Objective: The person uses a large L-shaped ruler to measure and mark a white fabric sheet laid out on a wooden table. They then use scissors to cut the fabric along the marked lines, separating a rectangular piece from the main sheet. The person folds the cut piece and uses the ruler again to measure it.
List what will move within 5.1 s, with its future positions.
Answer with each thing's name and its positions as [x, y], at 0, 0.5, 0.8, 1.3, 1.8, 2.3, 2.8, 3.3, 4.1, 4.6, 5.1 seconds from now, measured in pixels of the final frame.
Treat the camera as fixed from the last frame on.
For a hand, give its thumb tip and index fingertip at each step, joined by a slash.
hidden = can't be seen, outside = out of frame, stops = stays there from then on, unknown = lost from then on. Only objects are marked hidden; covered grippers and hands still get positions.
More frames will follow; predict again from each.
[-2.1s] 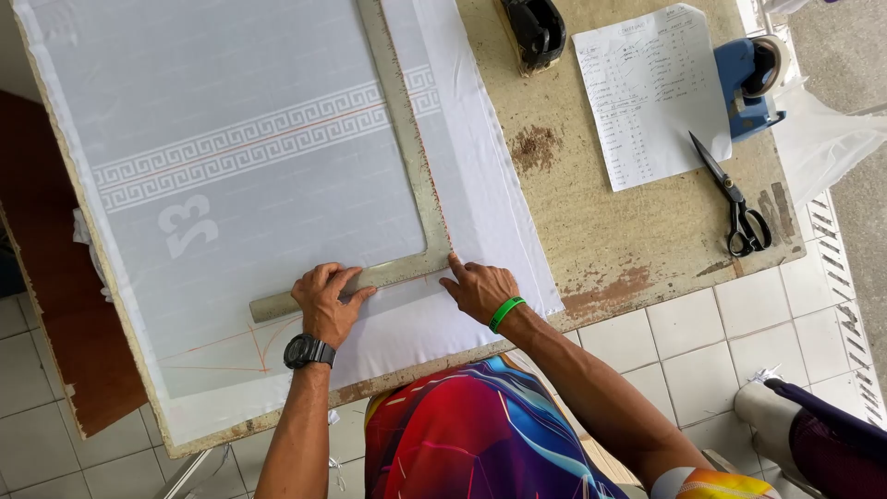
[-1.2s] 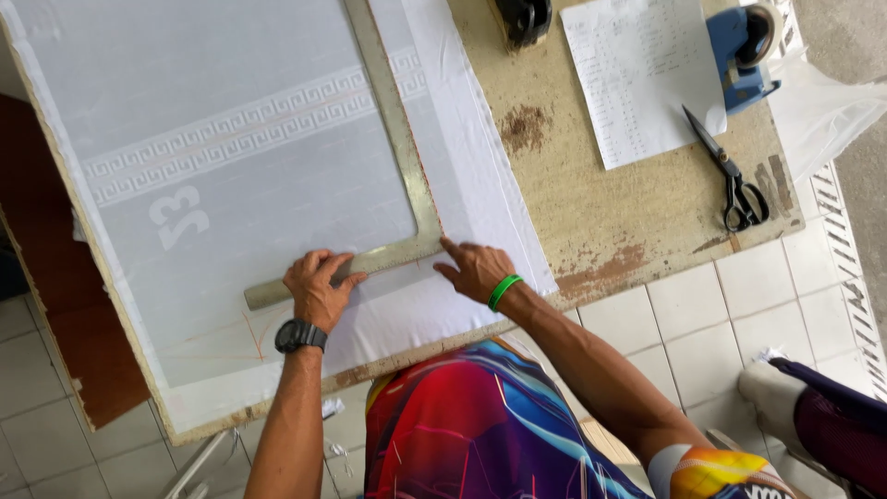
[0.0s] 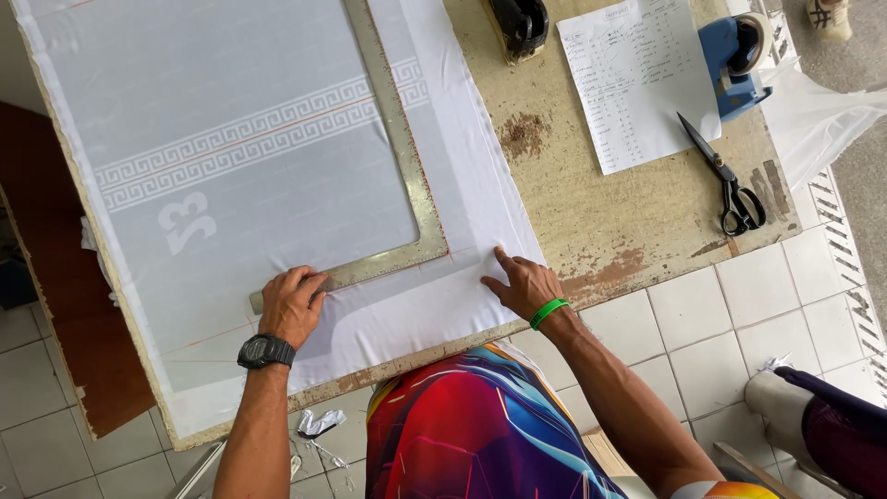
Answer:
L-shaped metal ruler: [414, 180] [412, 185] [403, 154] [398, 144] [395, 136] [400, 140] [404, 157] [410, 167] [405, 163] [659, 100] outside
orange tailor's chalk: hidden hidden [496, 248] [420, 43] outside [456, 259] [434, 177] [468, 293] [549, 371] hidden hidden
left hand: [321, 294]/[323, 278] [320, 269]/[319, 253] [337, 213]/[338, 197] [380, 93]/[358, 33] [371, 78]/[368, 41] [364, 68]/[363, 24] [436, 250]/[420, 213] [438, 250]/[424, 211] [408, 268]/[410, 232] [688, 283]/[697, 210] [643, 182]/[625, 142]
right hand: [485, 281]/[495, 248] [489, 270]/[500, 250] [500, 257]/[484, 237] [426, 48]/[425, 56] outside [455, 259]/[471, 269] [439, 187]/[434, 172] [465, 300]/[479, 309] [555, 360]/[541, 348] [539, 322]/[540, 308] [685, 54]/[723, 47]

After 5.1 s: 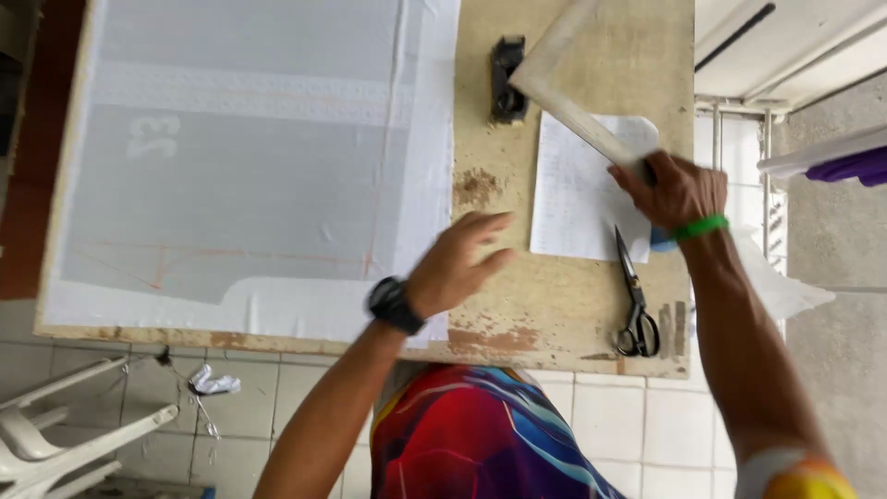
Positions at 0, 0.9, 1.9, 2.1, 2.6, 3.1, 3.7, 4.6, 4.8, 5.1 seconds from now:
L-shaped metal ruler: [545, 55] [539, 128] stops
black tailor's scissors: [635, 294] [635, 294] [638, 294] [591, 299] [493, 276] [469, 273] [420, 268] [350, 261] [329, 257] [317, 254]
left hand: [512, 252]/[515, 213] [404, 313]/[391, 290] [380, 313]/[361, 299] [384, 307]/[351, 295] [404, 308]/[353, 292] [401, 305]/[351, 291] [399, 304]/[347, 291] [369, 300]/[343, 292] [363, 296]/[343, 291] [286, 273]/[249, 268]
right hand: [615, 170]/[650, 179] [570, 186]/[562, 182] [626, 340]/[641, 316] [603, 347]/[595, 310] [519, 301]/[516, 279] [496, 295]/[499, 275] [442, 290]/[447, 270] [367, 284]/[377, 263] [340, 280]/[354, 258] [327, 274]/[343, 253]

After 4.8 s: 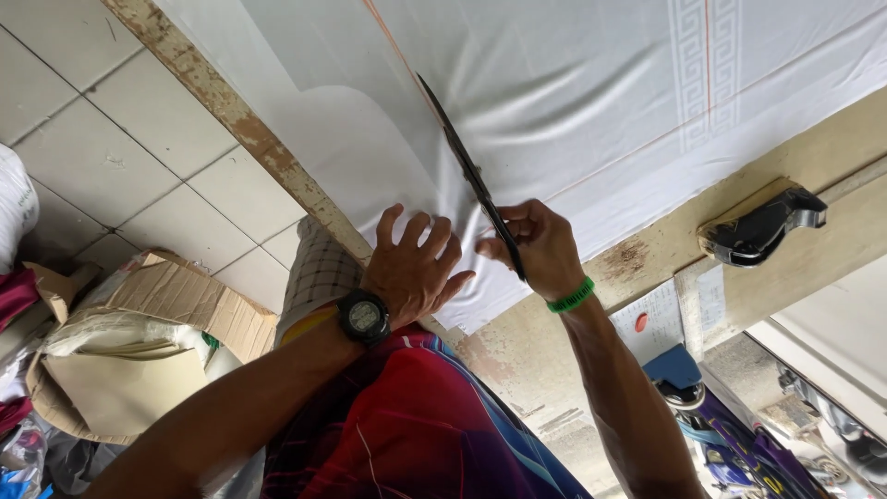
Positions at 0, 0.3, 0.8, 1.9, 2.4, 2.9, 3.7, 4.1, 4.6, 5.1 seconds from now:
black tailor's scissors: [474, 177] [466, 156] [458, 118] outside outside outside [288, 64] [253, 18] outside outside
left hand: [469, 270]/[453, 239] [424, 153]/[401, 105] [421, 149]/[390, 95] [415, 133]/[375, 83] [377, 103]/[359, 83] [420, 145]/[377, 97] outside outside outside outside
right hand: [477, 246]/[497, 216] [472, 225]/[493, 197] [472, 194]/[489, 165] [509, 42]/outside outside outside [262, 129]/[307, 121] [207, 93]/[276, 86] [183, 2]/[246, 5] outside

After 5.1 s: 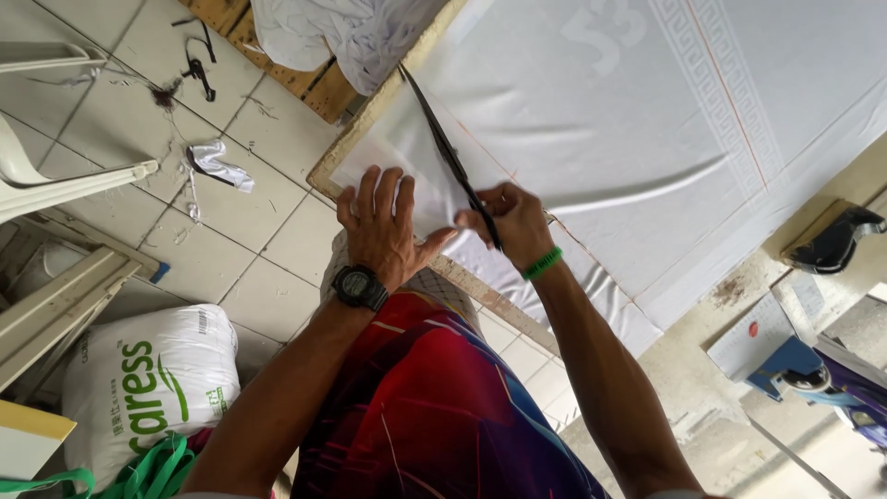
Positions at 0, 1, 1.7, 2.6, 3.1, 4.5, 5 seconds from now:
black tailor's scissors: [450, 158] [669, 434] [617, 442] [624, 379] [596, 363] [612, 311] [633, 290]
white fabric offcut: [441, 222] [733, 440] hidden hidden hidden hidden hidden
left hand: [452, 230]/[411, 179] [608, 375]/[613, 363] [681, 423]/[697, 418] [605, 309]/[640, 293] [633, 288]/[662, 278] [632, 297]/[662, 283] [634, 296]/[654, 289]
right hand: [456, 219]/[476, 202] [638, 463]/[648, 452] [593, 453]/[595, 452] [598, 398]/[605, 396] [588, 392]/[575, 383] [599, 334]/[585, 334] [621, 310]/[603, 314]

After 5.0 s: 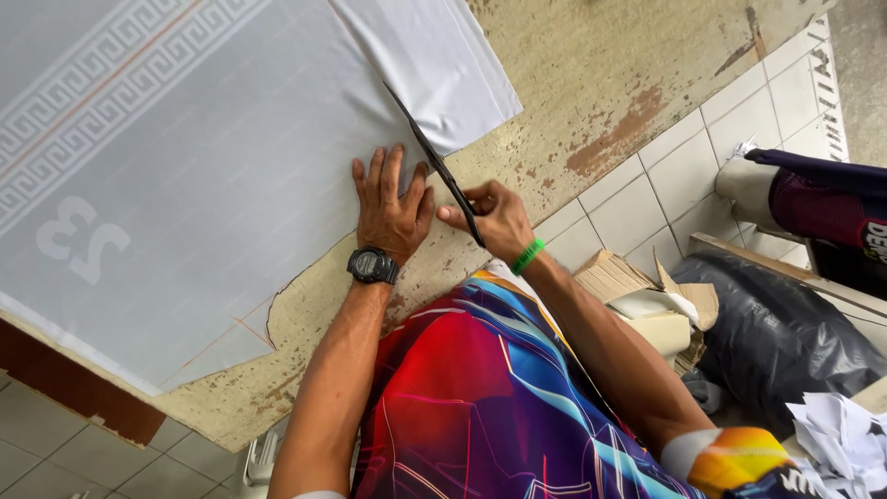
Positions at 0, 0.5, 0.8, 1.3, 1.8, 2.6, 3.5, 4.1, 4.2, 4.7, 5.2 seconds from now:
black tailor's scissors: [437, 164] [422, 138] [401, 112] [381, 86] [354, 41] [333, 15] outside outside outside outside outside
left hand: [430, 184]/[423, 161] [430, 186]/[422, 161] [429, 184]/[420, 165] [424, 180]/[420, 160] [444, 186]/[433, 146] [454, 190]/[449, 144] stops
right hand: [440, 211]/[466, 198] [424, 189]/[450, 178] [408, 166]/[432, 157] [382, 138]/[417, 133] [353, 82]/[399, 94] [329, 63]/[378, 67] outside outside outside outside outside

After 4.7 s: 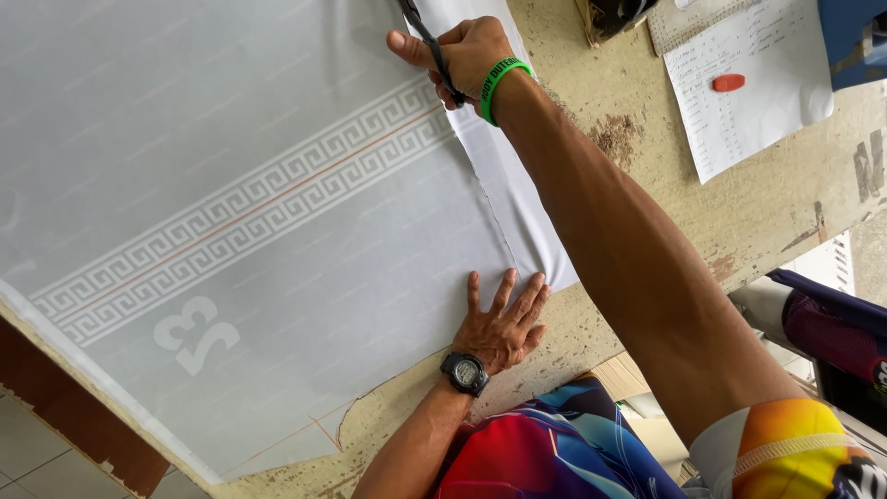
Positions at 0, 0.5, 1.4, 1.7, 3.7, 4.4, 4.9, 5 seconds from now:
black tailor's scissors: [420, 25] [418, 5] outside outside outside [825, 298] [798, 400] [815, 386]
long white fabric strip: [507, 180] [507, 180] [507, 180] [507, 180] [507, 180] [505, 119] [516, 107] [530, 171]
left hand: [544, 326]/[550, 287] [548, 327]/[553, 287] [542, 322]/[545, 284] [541, 319]/[543, 286] [547, 307]/[549, 279] [579, 344]/[589, 342] [586, 278]/[590, 265] [582, 287]/[598, 277]
right hand: [385, 37]/[446, 60] outside outside outside outside [813, 363]/[817, 337] [782, 435]/[788, 433] [799, 422]/[804, 417]

